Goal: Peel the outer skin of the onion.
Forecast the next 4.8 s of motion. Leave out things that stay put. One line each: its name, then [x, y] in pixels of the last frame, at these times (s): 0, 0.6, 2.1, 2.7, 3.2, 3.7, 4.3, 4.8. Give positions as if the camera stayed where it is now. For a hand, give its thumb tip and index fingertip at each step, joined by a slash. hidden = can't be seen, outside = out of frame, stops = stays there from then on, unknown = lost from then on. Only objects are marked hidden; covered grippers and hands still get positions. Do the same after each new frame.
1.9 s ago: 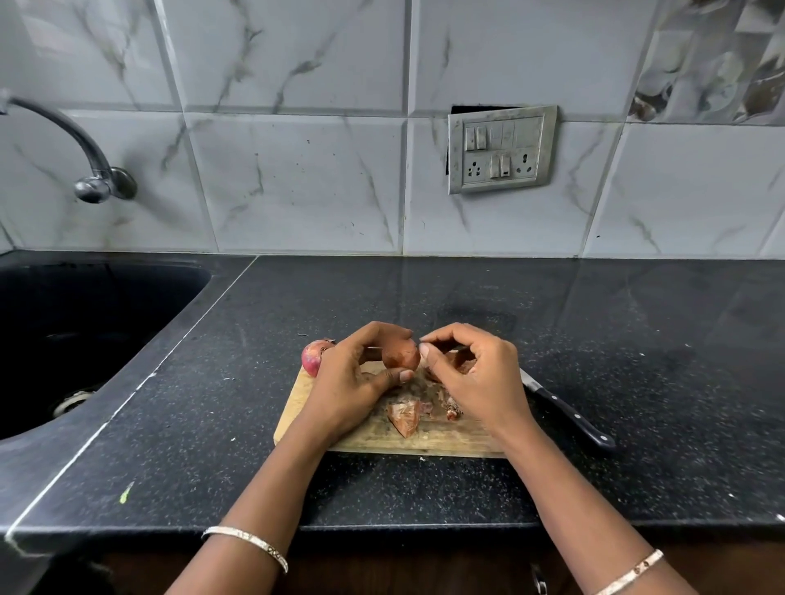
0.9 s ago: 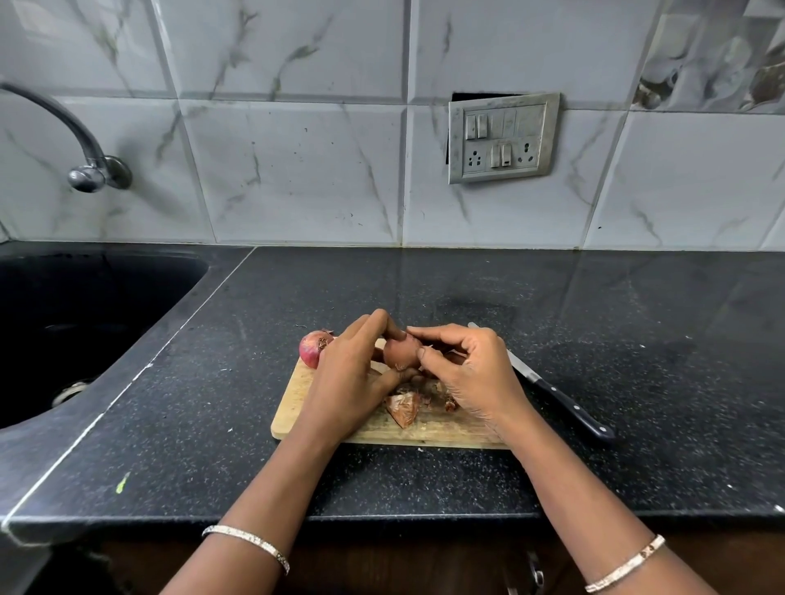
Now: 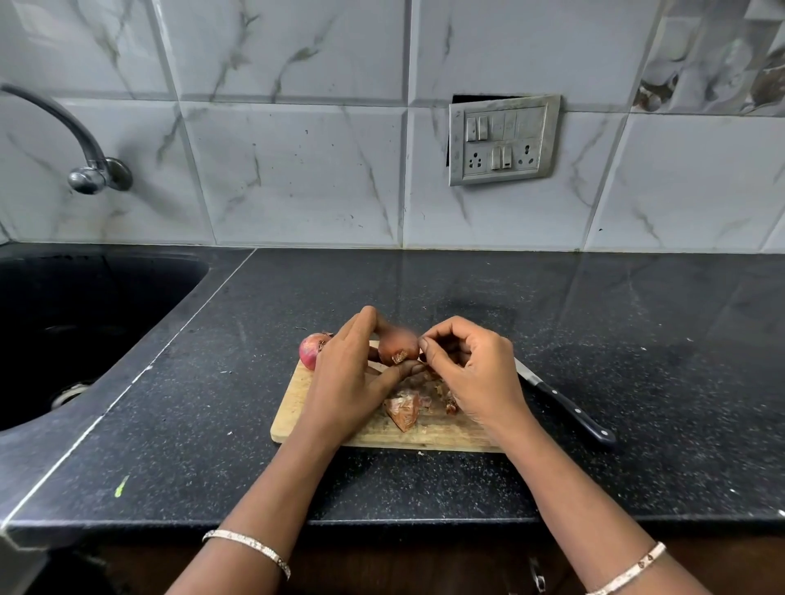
left hand: [422, 363]/[394, 338] [406, 357]/[404, 328] [403, 360]/[397, 321] [409, 361]/[403, 328] [408, 368]/[402, 333] [409, 368]/[397, 334] [403, 362]/[398, 329] [406, 366]/[399, 335]
right hand: [425, 341]/[425, 345] [415, 349]/[414, 332] [432, 351]/[421, 342] [407, 348]/[409, 337] [413, 353]/[410, 346] [431, 343]/[435, 346] [407, 350]/[407, 339] [411, 353]/[407, 343]

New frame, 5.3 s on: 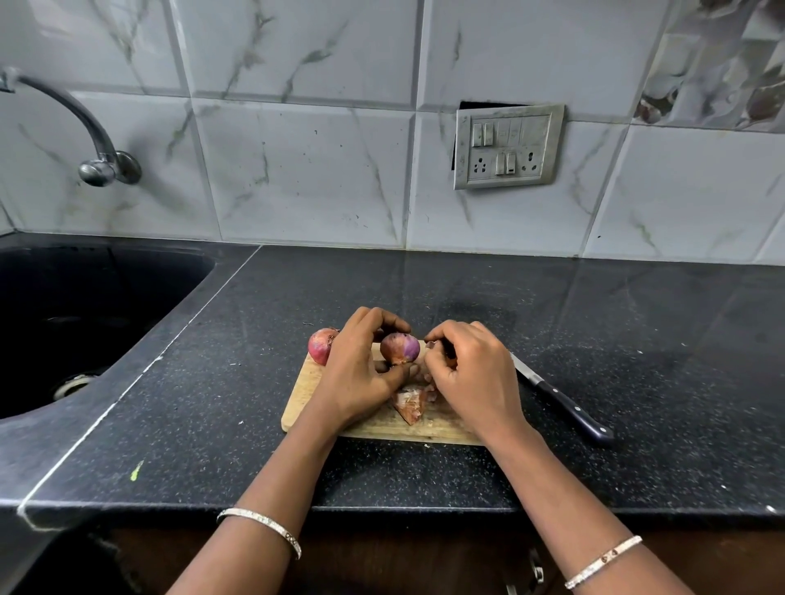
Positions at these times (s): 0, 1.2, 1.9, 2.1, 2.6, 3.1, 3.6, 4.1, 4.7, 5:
left hand: [417, 365]/[406, 329] [417, 361]/[415, 315] [416, 365]/[413, 320] [412, 365]/[412, 319] [410, 367]/[405, 333] [410, 368]/[404, 338] [417, 368]/[413, 331] [412, 368]/[400, 335] stops
right hand: [436, 344]/[430, 345] [421, 343]/[418, 337] [426, 341]/[421, 327] [418, 343]/[419, 319] [417, 344]/[416, 328] [423, 346]/[418, 334] [431, 340]/[430, 340] [445, 337]/[449, 342] [416, 338]/[414, 328] [421, 342]/[415, 327]

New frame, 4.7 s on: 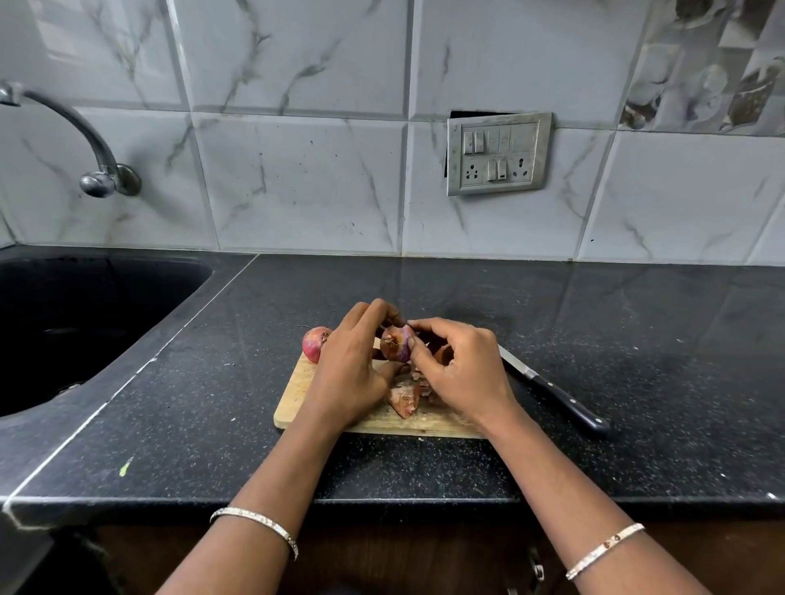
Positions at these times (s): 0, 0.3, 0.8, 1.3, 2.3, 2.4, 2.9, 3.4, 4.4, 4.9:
left hand: [404, 359]/[399, 325] [398, 365]/[398, 329] [404, 367]/[395, 330] [409, 356]/[407, 313] [405, 355]/[392, 316] [403, 354]/[392, 317] [403, 356]/[394, 318] [419, 349]/[395, 312] [415, 358]/[390, 327] [411, 349]/[405, 315]
right hand: [408, 331]/[407, 322] [413, 334]/[408, 322] [426, 332]/[418, 328] [439, 329]/[431, 325] [419, 335]/[412, 333] [413, 335]/[412, 333] [414, 337]/[413, 337] [437, 326]/[439, 333] [415, 337]/[410, 328] [421, 339]/[412, 319]

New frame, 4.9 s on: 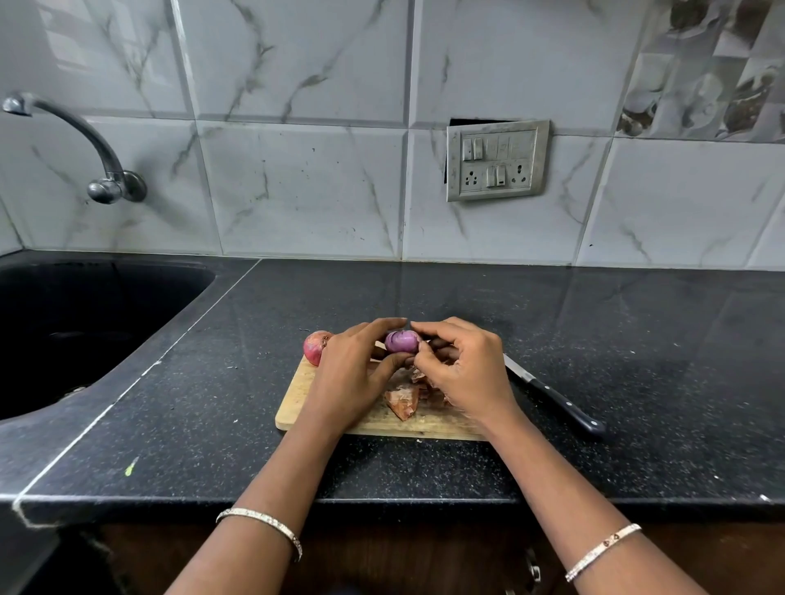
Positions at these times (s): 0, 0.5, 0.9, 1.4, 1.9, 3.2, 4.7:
left hand: [410, 352]/[405, 319] [412, 355]/[409, 331] [409, 362]/[408, 328] [400, 367]/[409, 332] [402, 372]/[414, 337] [409, 353]/[400, 320] [419, 365]/[405, 328]
right hand: [420, 342]/[411, 323] [428, 342]/[419, 332] [434, 333]/[429, 316] [447, 331]/[436, 323] [454, 328]/[445, 323] [414, 343]/[407, 323] [425, 334]/[414, 323]

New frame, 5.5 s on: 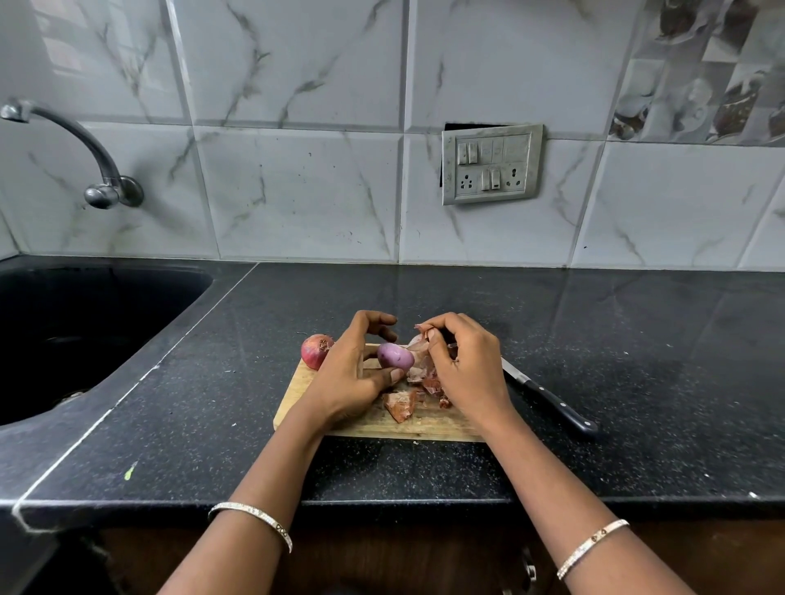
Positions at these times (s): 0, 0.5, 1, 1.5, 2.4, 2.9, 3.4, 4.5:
left hand: [398, 372]/[391, 323] [405, 365]/[394, 327] [410, 363]/[398, 344] [398, 344]/[391, 343] [396, 335]/[403, 319] [408, 354]/[405, 329] [392, 350]/[403, 337] [391, 342]/[411, 345]
right hand: [436, 331]/[423, 328] [416, 343]/[406, 337] [430, 336]/[422, 332] [389, 351]/[400, 337] [402, 357]/[407, 339] [416, 344]/[409, 343] [415, 337]/[411, 338] [398, 353]/[402, 344]

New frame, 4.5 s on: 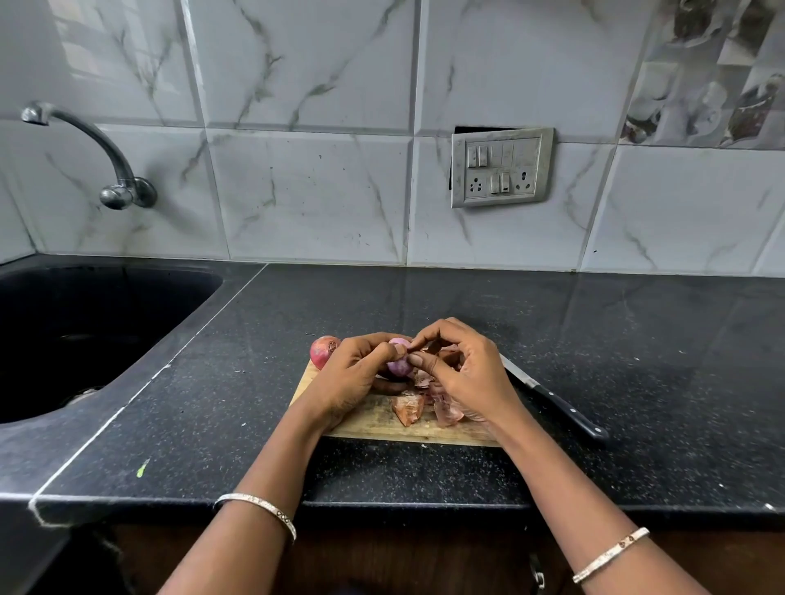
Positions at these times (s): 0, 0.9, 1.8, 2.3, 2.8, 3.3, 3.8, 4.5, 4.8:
left hand: [400, 344]/[419, 348] [398, 343]/[420, 345] [412, 364]/[400, 333] [403, 347]/[413, 327] [398, 340]/[392, 329] [405, 349]/[406, 333] [397, 338]/[406, 332] [396, 335]/[413, 340] [391, 331]/[406, 339]
right hand: [407, 356]/[410, 347] [417, 353]/[414, 353] [418, 349]/[420, 350] [426, 344]/[423, 350] [423, 346]/[415, 351] [422, 346]/[413, 353] [431, 348]/[429, 331] [422, 343]/[427, 346] [424, 347]/[423, 333]

